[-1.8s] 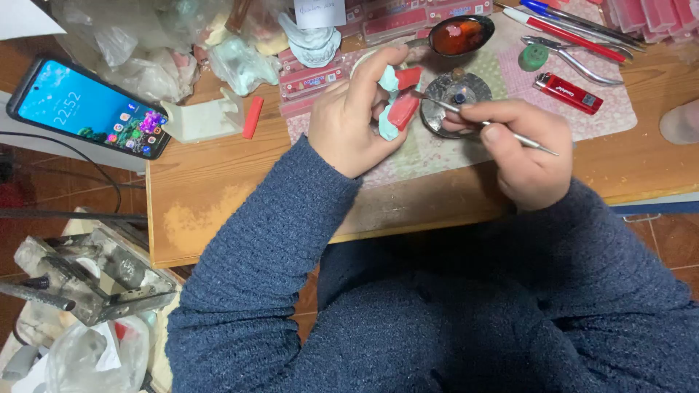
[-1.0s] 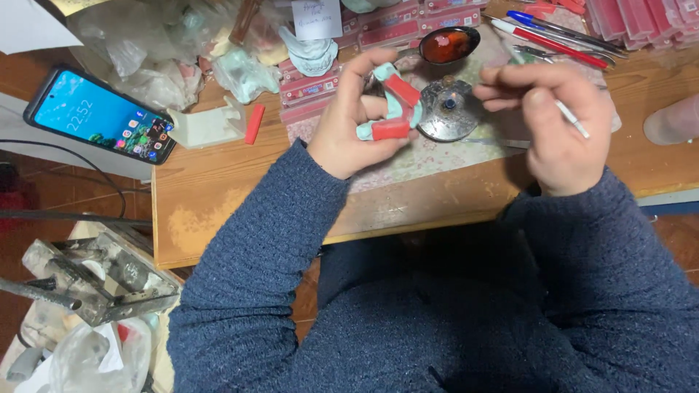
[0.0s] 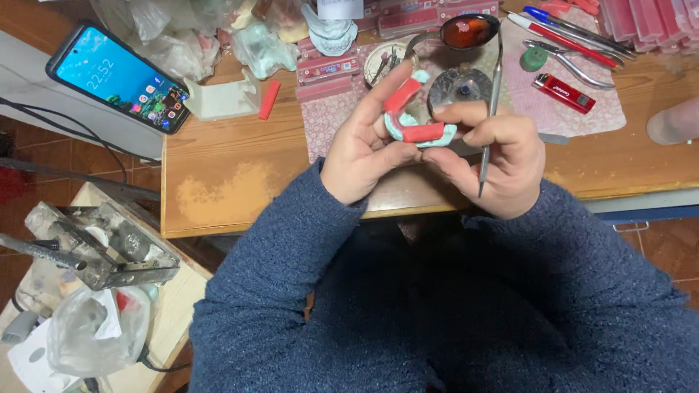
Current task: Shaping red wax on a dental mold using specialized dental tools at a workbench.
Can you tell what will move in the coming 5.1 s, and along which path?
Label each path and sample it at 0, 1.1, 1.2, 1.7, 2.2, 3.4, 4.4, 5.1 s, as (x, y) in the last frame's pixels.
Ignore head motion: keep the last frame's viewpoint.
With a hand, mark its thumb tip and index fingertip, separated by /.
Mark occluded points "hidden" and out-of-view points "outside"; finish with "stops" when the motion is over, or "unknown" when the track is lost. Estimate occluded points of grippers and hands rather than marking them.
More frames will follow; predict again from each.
light blue dental mold with red wax: (413, 116) (416, 114) (422, 107) (417, 124) (419, 130) (413, 149) (413, 158) (415, 158)
double-ended metal wax spatula: (491, 112) (572, 106) (560, 101) (540, 94) (519, 87) stops
flat-handled metal scalpel: (549, 138) (549, 138) (549, 138) (519, 131) (528, 129) (442, 130) (428, 137) (427, 138)
left hand: (412, 151)/(401, 69) (413, 136)/(414, 94) (419, 131)/(422, 88) (408, 145)/(422, 111) (409, 149)/(425, 115) (405, 169)/(427, 135) (406, 179)/(431, 146) (408, 176)/(431, 146)
right hand: (431, 158)/(479, 133) (566, 112)/(561, 115) (556, 108)/(558, 102) (532, 142)/(528, 128) (540, 139)/(535, 123) (451, 192)/(460, 137) (442, 194)/(471, 132) (440, 192)/(469, 136)

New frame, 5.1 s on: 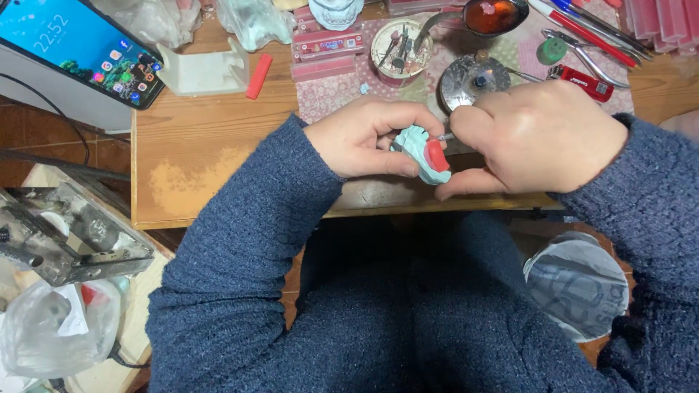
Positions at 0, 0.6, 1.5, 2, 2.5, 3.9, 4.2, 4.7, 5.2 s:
light blue dental mold with red wax: (423, 154) (425, 155) (424, 153) (423, 150) (425, 147) (433, 116) (433, 124) (423, 101) (418, 94)
flat-handled metal scalpel: (448, 136) (450, 142) (450, 151) (452, 156) (457, 155) (471, 130) (476, 138) (586, 47) (534, 75)
left hand: (415, 173)/(441, 141) (417, 175)/(444, 145) (415, 173)/(444, 144) (414, 170)/(442, 139) (415, 168)/(437, 135) (436, 136)/(444, 97) (436, 148)/(448, 110) (421, 122)/(428, 88) (412, 107)/(419, 82)
right hand: (447, 191)/(483, 132) (447, 192)/(478, 140) (443, 193)/(474, 148) (441, 191)/(483, 152) (443, 184)/(490, 155) (455, 125)/(465, 114) (460, 136)/(467, 126) (536, 37)/(549, 42) (542, 10)/(532, 8)

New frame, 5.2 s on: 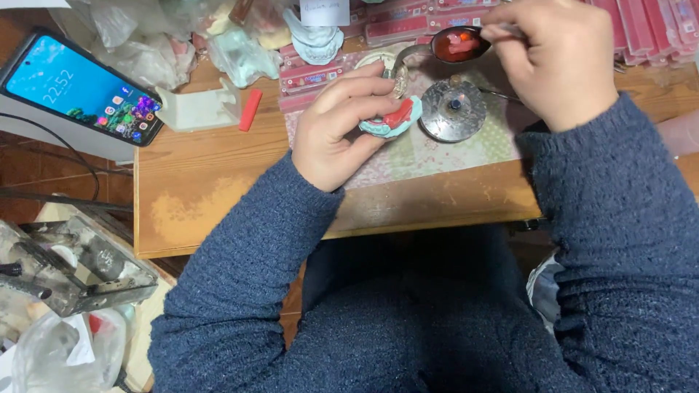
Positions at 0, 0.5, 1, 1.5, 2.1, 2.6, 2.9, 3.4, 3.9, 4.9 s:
light blue dental mold with red wax: (393, 118) (413, 129) (417, 137) (424, 138) (405, 120) (404, 119) (414, 126) (418, 133) (409, 127) (406, 134)
flat-handled metal scalpel: (504, 93) (458, 120) (449, 131) (446, 136) (534, 31) (488, 83) (462, 113) (444, 136) (449, 137) (460, 141)
left hand: (389, 130)/(392, 107) (390, 144)/(412, 122) (403, 148)/(423, 136) (407, 154)/(429, 141) (404, 134)/(400, 108) (401, 132)/(402, 106) (392, 141)/(412, 119) (402, 149)/(424, 134) (401, 143)/(407, 118) (405, 147)/(407, 115)
right hand: (502, 35)/(494, 34) (425, 136)/(416, 108) (425, 138)/(424, 118) (427, 143)/(432, 112) (527, 34)/(515, 30) (458, 81)/(463, 63) (425, 131)/(415, 104) (422, 133)/(426, 107) (513, 70)/(485, 63) (423, 154)/(423, 111)

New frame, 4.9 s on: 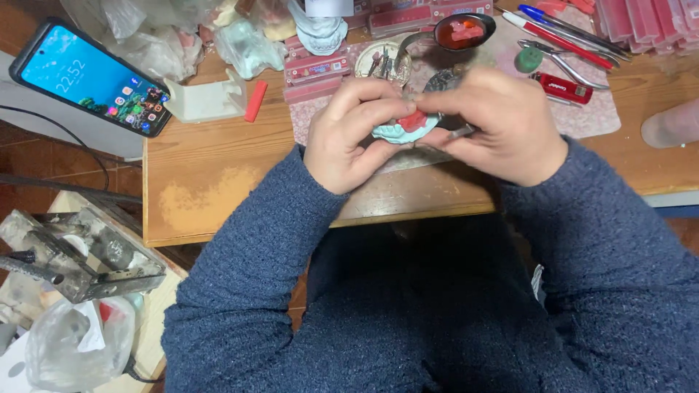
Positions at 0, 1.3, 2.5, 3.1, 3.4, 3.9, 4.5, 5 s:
flat-handled metal scalpel: (461, 132) (476, 145) (430, 110) (427, 110) (424, 120) (426, 112) (426, 120) (427, 126)
left hand: (405, 139)/(407, 105) (400, 142)/(414, 104) (407, 149)/(416, 130) (407, 146)/(411, 130) (406, 140)/(413, 124) (407, 147)/(412, 132) (407, 145)/(408, 128) (405, 140)/(410, 118)
right hand: (424, 146)/(424, 102) (432, 169)/(439, 121) (419, 168)/(459, 113) (415, 162)/(454, 117) (412, 159)/(448, 123) (415, 164)/(454, 114) (413, 157)/(451, 124) (412, 152)/(454, 127)

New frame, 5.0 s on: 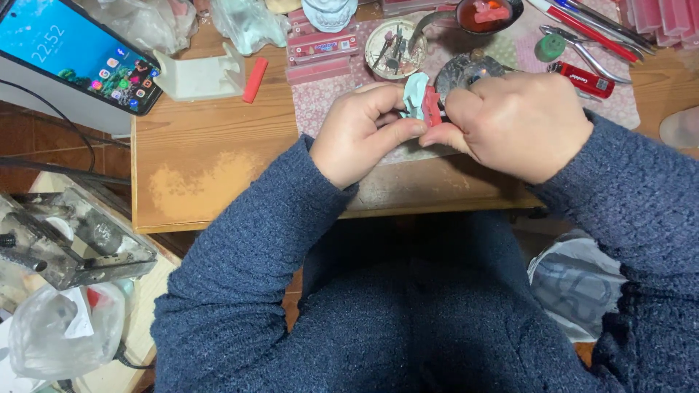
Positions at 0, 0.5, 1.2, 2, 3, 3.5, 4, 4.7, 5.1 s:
light blue dental mold with red wax: (423, 102) (420, 92) (375, 67) (395, 141) hidden hidden (367, 136) stops
flat-handled metal scalpel: (443, 114) (450, 112) (500, 104) (551, 95) (541, 110) (545, 107) (546, 110) (621, 132) (621, 132)
left hand: (420, 128)/(425, 105) (417, 119)/(427, 98) (361, 74)/(384, 38) (388, 151)/(399, 123) (419, 86)/(421, 62) (409, 99)/(401, 108) outside (364, 171)/(326, 102) (364, 163)/(341, 101)
right hand: (427, 141)/(473, 117) (431, 128)/(484, 117) (518, 27)/(549, 22) (558, 100)/(559, 79) (547, 119)/(551, 117) (552, 117)/(553, 113) (558, 112)/(551, 111) (589, 108)/(583, 104) (579, 103)/(577, 98)

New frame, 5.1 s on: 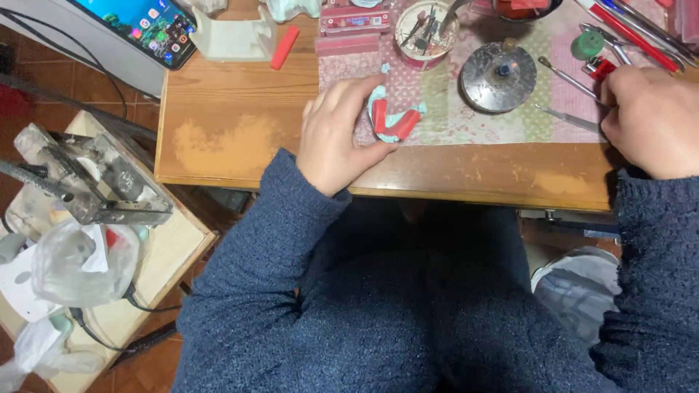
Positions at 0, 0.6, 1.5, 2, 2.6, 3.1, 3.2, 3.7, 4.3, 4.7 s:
light blue dental mold with red wax: (393, 117) (406, 112) (423, 103) (423, 78) (445, 74) (462, 76) (456, 75) (455, 87) (451, 88) (457, 93)
double-ended metal wax spatula: (588, 92) (653, 80) (610, 88) (608, 95) (609, 86) (608, 98) (605, 96) (610, 80) (666, 43) (641, 35)
left hand: (391, 145)/(379, 80) (411, 151)/(404, 55) (439, 138)/(432, 41) (441, 106)/(435, 13) (460, 109)/(468, 7) (474, 111)/(487, 10) (472, 110)/(482, 6) (470, 117)/(485, 32) (465, 109)/(477, 40) (468, 112)/(487, 43)
right hand: (618, 112)/(617, 106) (614, 104)/(620, 92) (607, 81)/(582, 80) (601, 88)/(579, 96) (595, 86)/(585, 77) (597, 94)/(579, 96) (593, 93)/(575, 93) (611, 76)/(585, 77) (655, 43)/(621, 49) (644, 38)/(614, 40)

